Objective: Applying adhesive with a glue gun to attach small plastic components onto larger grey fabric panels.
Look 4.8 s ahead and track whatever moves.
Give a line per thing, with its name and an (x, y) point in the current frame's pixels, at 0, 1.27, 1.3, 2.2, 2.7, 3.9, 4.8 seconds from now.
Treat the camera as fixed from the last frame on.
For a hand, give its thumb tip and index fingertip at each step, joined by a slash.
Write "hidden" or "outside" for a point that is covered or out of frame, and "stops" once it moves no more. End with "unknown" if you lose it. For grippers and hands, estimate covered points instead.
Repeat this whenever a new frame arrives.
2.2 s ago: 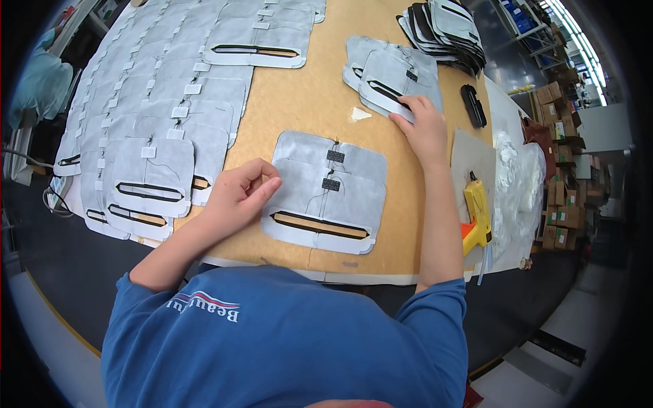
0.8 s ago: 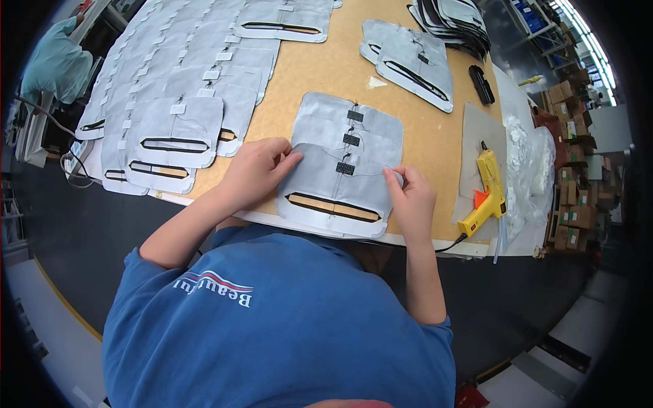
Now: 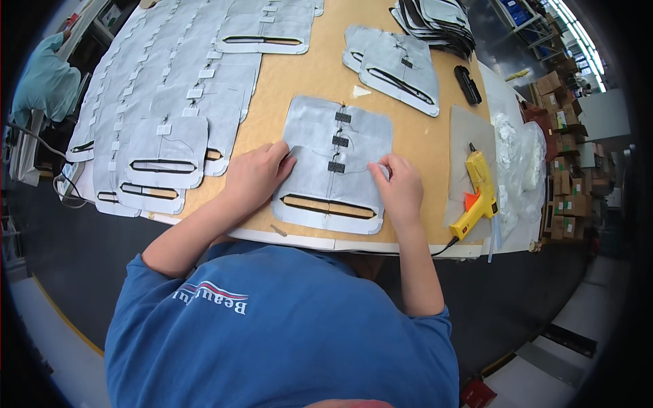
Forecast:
yellow hot glue gun: (482, 190) (482, 191) (484, 190) (523, 207) (475, 200) (406, 222) (403, 213)
left hand: (292, 160)/(280, 156) (277, 155)/(298, 160) (280, 155)/(303, 158) (290, 199)/(287, 201) (281, 191)/(284, 170) (286, 199)/(284, 165) (285, 199)/(285, 166)
right hand: (373, 165)/(384, 167) (472, 212)/(478, 230) (469, 218)/(475, 238) (487, 228)/(498, 225) (439, 246)/(441, 205) (390, 255)/(396, 220) (392, 238)/(392, 219)

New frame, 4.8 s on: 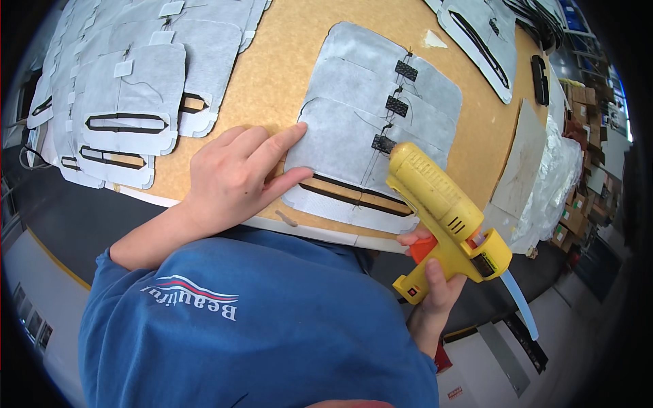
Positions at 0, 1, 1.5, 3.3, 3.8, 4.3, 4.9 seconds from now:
right hand: (432, 261)/(431, 221) (435, 259)/(434, 222) (436, 265)/(434, 230) (419, 258)/(436, 217) (435, 260)/(430, 232) (433, 260)/(428, 225) (430, 258)/(430, 221)

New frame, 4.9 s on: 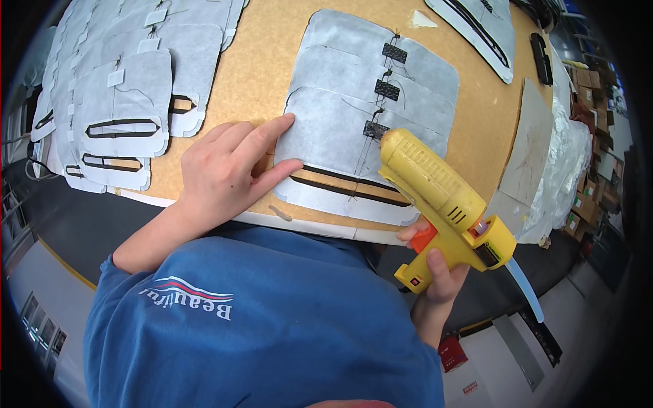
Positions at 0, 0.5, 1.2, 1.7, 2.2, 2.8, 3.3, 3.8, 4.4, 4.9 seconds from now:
yellow hot glue gun: (439, 200) (447, 207) (438, 198) (506, 207) (527, 203) (523, 198) stops
small white rectangular patch: hidden hidden hidden hidden hidden hidden (324, 194) (352, 177) (354, 180) (362, 155)
bunch of small white patches: hidden hidden hidden hidden hidden (295, 196) (318, 177) (320, 172) (320, 158) hidden
right hand: (433, 250)/(433, 211) (440, 252)/(436, 219) (431, 247)/(434, 207) (495, 245)/(486, 212) (522, 217)/(510, 195) (350, 248)/(386, 248) (338, 207)/(357, 203) (359, 188)/(368, 185) (367, 188)/(368, 187) (376, 168)/(382, 169)

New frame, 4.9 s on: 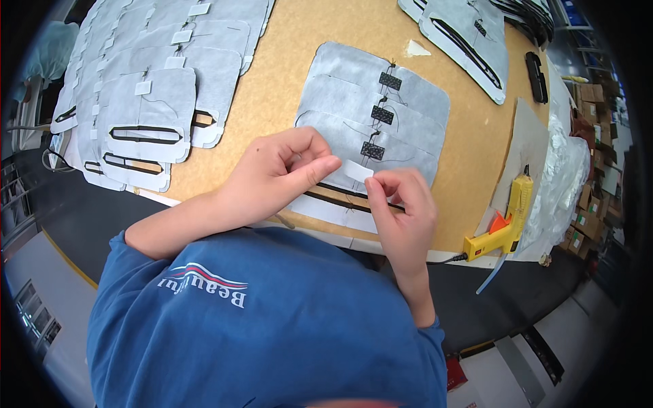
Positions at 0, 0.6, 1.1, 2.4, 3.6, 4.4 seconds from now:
small white rectangular patch: (358, 171) (374, 153) stops
bunch of small white patches: hidden hidden hidden hidden (335, 196) (338, 211)
left hand: (330, 163)/(323, 171) (338, 166)/(366, 153) (333, 171)/(364, 153) (329, 166)/(365, 152) (330, 134)/(374, 168) (357, 189)/(366, 204)
right hand: (371, 183)/(376, 185) (381, 167)/(390, 171) (367, 187)/(377, 161) (369, 186)/(377, 160) (353, 216)/(360, 211) (490, 225)/(496, 246)

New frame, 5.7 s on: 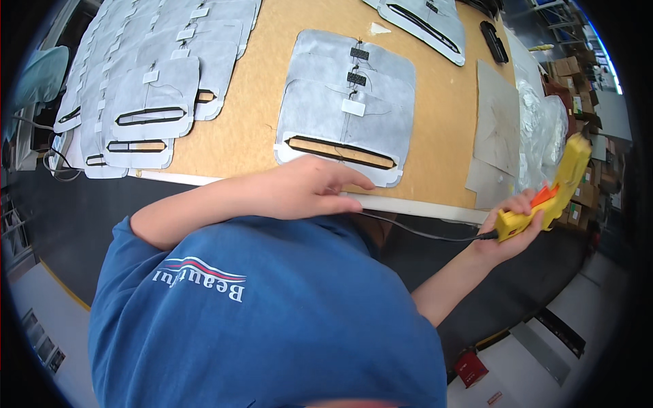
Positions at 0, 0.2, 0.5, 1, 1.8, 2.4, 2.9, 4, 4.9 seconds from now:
yellow hot glue gun: (563, 184) (609, 192) (612, 209) (440, 128) (420, 119) (423, 122) (425, 120) (420, 117) (427, 123)
left hand: (357, 204)/(364, 190) (346, 234)/(332, 215) (257, 217)/(249, 209) (298, 153)/(303, 142) (309, 114)/(314, 81) (309, 113)/(315, 80) (308, 114)/(315, 80) (300, 118)/(309, 84) (300, 118)/(308, 82)
right hand: (540, 213)/(538, 187) (595, 222)/(595, 174) (599, 248)/(608, 196) (447, 185)/(446, 140) (429, 173)/(428, 136) (432, 175)/(431, 141) (433, 169)/(432, 139) (429, 168)/(428, 134) (436, 172)/(433, 142)

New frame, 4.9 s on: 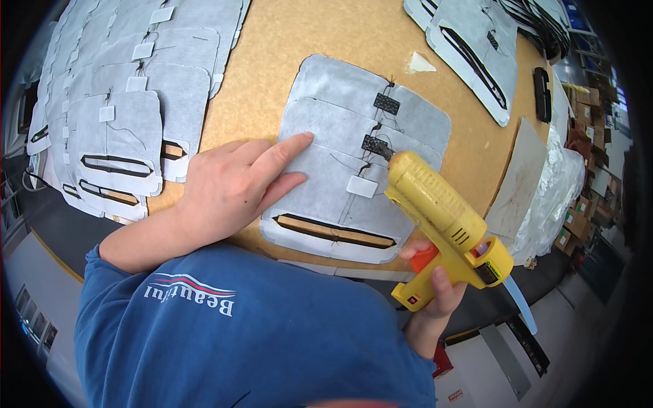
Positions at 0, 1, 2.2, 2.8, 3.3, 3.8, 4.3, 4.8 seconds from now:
bunch of small white patches: hidden hidden hidden hidden hidden (239, 187) (233, 201) (234, 204)
left hand: (291, 179)/(305, 137) (293, 180)/(307, 138) (292, 179)/(308, 139) (291, 181)/(305, 139) (292, 180)/(306, 138) (279, 195)/(296, 157) (256, 173)/(296, 183) (253, 177)/(288, 180)

